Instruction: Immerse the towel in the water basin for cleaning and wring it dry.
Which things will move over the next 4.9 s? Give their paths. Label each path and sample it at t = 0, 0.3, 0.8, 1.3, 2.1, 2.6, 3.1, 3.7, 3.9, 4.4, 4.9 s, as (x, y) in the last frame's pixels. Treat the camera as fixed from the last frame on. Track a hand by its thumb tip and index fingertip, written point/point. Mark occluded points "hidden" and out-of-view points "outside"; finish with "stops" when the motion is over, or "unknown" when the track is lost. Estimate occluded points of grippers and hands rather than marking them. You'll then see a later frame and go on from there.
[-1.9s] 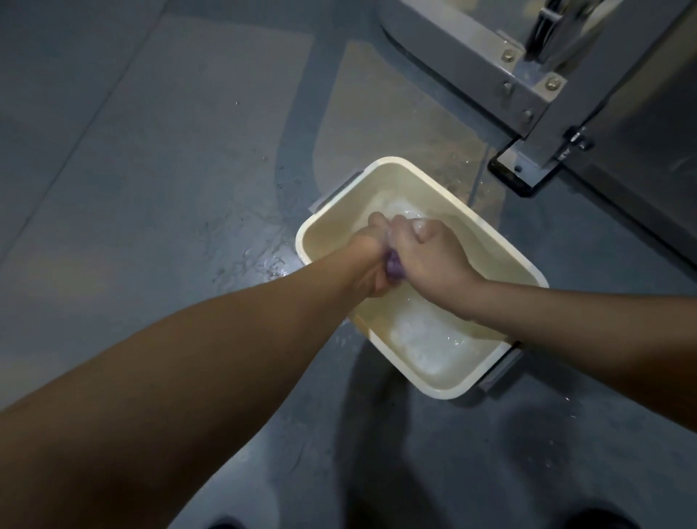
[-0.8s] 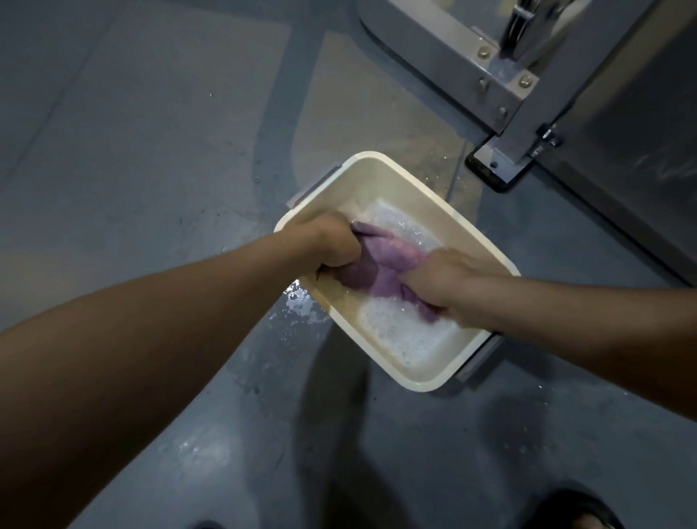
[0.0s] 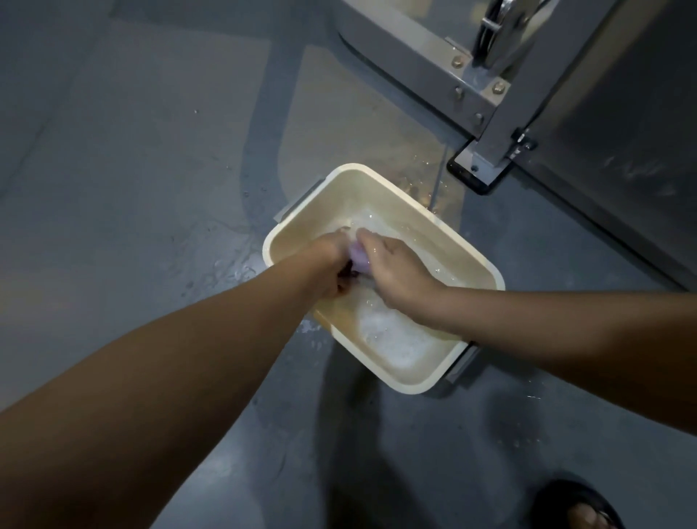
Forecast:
purple and grey towel: (357, 259) (364, 268) (366, 269) (360, 268) (368, 263) (373, 262) (379, 260) (339, 271) (361, 276) (353, 273) (363, 256)
left hand: (354, 247)/(351, 257) (372, 253)/(373, 255) (358, 248)/(369, 261) (352, 276)/(354, 270) (368, 237)/(362, 245) (355, 260)/(362, 270) (375, 233)/(380, 247) (347, 231)/(347, 253) (354, 258)/(355, 262) (355, 259)/(358, 264) (360, 243)/(363, 249)
right hand: (360, 232)/(357, 268) (369, 232)/(372, 255) (370, 262)/(364, 274) (362, 234)/(355, 266) (371, 275)/(379, 279) (393, 275)/(387, 281) (373, 211)/(373, 241) (347, 242)/(356, 275) (386, 286)/(381, 278) (369, 268)/(360, 277) (372, 211)/(360, 247)

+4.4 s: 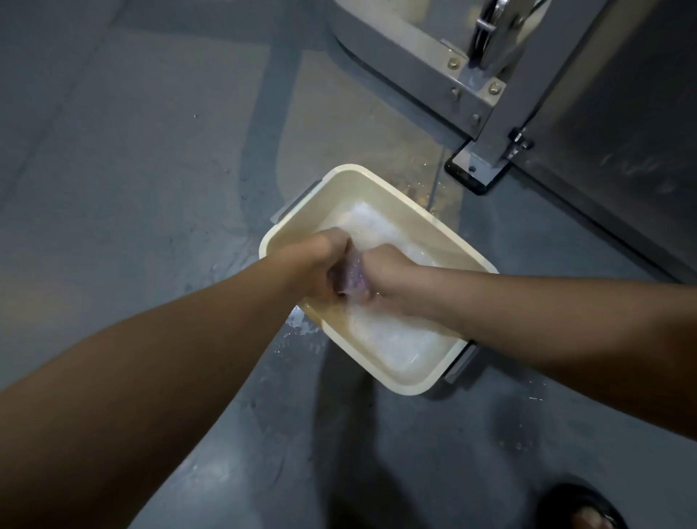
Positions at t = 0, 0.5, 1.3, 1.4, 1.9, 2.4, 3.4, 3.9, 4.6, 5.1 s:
purple and grey towel: (351, 274) (360, 257) (355, 274) (355, 272) (352, 262) (368, 263) (348, 259) (347, 255) (380, 231) (351, 254)
left hand: (353, 259)/(356, 265) (357, 243)/(359, 249) (366, 255)/(361, 253) (355, 263)/(340, 256) (361, 252)/(364, 257) (358, 263)/(365, 263) (361, 248)/(357, 263) (356, 253)/(356, 248) (358, 234)/(370, 248) (354, 266)/(371, 252)
right hand: (367, 269)/(357, 278) (369, 212)/(357, 248) (377, 265)/(385, 255) (381, 280)/(385, 253) (345, 214)/(349, 263) (365, 258)/(369, 269) (343, 218)/(347, 266) (364, 219)/(369, 250) (389, 211)/(383, 232) (393, 259)/(369, 232)

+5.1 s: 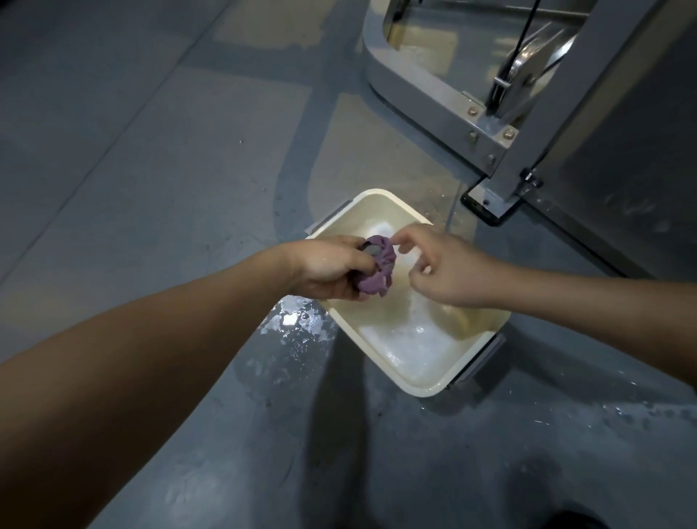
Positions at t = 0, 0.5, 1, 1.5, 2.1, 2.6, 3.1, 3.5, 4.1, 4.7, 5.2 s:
purple and grey towel: (375, 265) (386, 269) (392, 258) (395, 264) (390, 276) (395, 273) (401, 270) (392, 273) (401, 274) hidden hidden
left hand: (377, 276)/(392, 264) (385, 228)/(401, 263) (404, 280)/(403, 283) (395, 303)/(391, 289) (382, 273)/(377, 270) (421, 288)/(417, 298) (380, 268)/(378, 271) (390, 271)/(366, 268) (398, 296)/(384, 290) (377, 280)/(375, 280) (381, 253)/(373, 258)
right hand: (412, 272)/(392, 247) (387, 303)/(384, 255) (386, 279)/(395, 245) (397, 283)/(396, 261) (399, 298)/(409, 299) (385, 239)/(388, 240) (408, 280)/(417, 286) (400, 282)/(415, 283) (410, 272)/(415, 269) (406, 297)/(411, 296) (400, 275)/(407, 269)

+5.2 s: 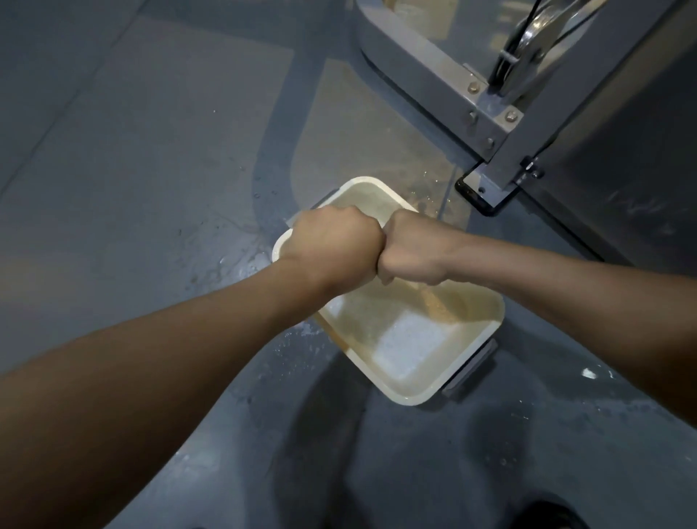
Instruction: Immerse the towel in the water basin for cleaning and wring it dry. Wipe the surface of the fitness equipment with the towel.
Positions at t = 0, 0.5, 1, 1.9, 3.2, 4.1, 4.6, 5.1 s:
purple and grey towel: hidden (360, 291) hidden hidden hidden outside outside outside
left hand: (369, 252)/(360, 257) (340, 321)/(329, 329) unknown
right hand: (389, 276)/(398, 271) (424, 298)/(413, 272) unknown

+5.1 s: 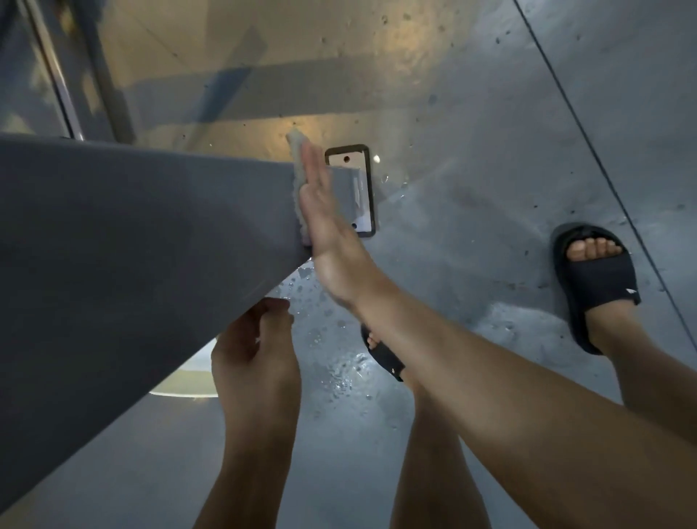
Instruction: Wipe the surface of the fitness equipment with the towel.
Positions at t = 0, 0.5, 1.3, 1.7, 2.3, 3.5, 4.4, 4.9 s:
purple and grey towel: (301, 190) (303, 212) (253, 199) outside (335, 221) (307, 224) hidden hidden
left hand: (276, 304)/(290, 314) (244, 322)/(263, 350) outside/(64, 470) outside (62, 409)/(166, 386) (81, 389)/(149, 440) unknown
right hand: (316, 185)/(312, 144) (302, 152)/(298, 154) (242, 193)/(263, 141) outside (336, 179)/(331, 177) (302, 160)/(291, 181) unknown

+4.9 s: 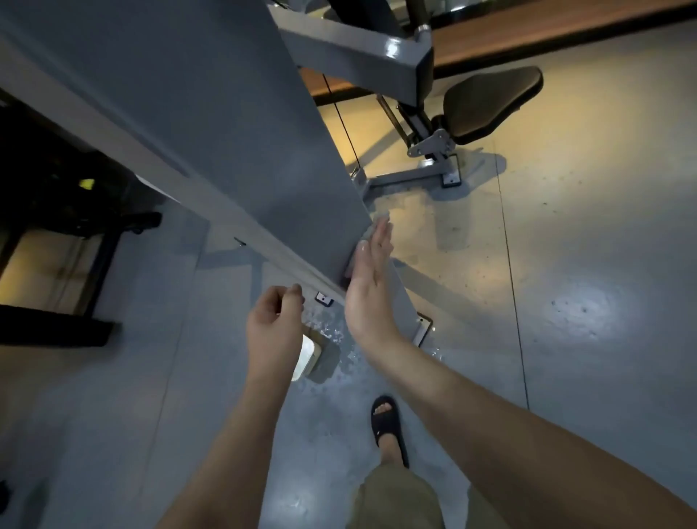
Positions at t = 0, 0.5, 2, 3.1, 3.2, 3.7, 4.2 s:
purple and grey towel: (362, 249) (313, 201) (439, 339) (414, 346) (422, 336) (335, 225) (348, 218)
left hand: (293, 284)/(299, 308) (222, 250)/(247, 283) (440, 317)/(432, 328) (388, 331)/(392, 342) (377, 321)/(378, 335) (313, 318)/(323, 325) (293, 282)/(298, 280)
right hand: (365, 238)/(386, 212) (304, 238)/(326, 168) (476, 275)/(409, 295) (418, 333)/(423, 331) (417, 318)/(437, 321) (347, 220)/(344, 233) (354, 207)/(354, 209)

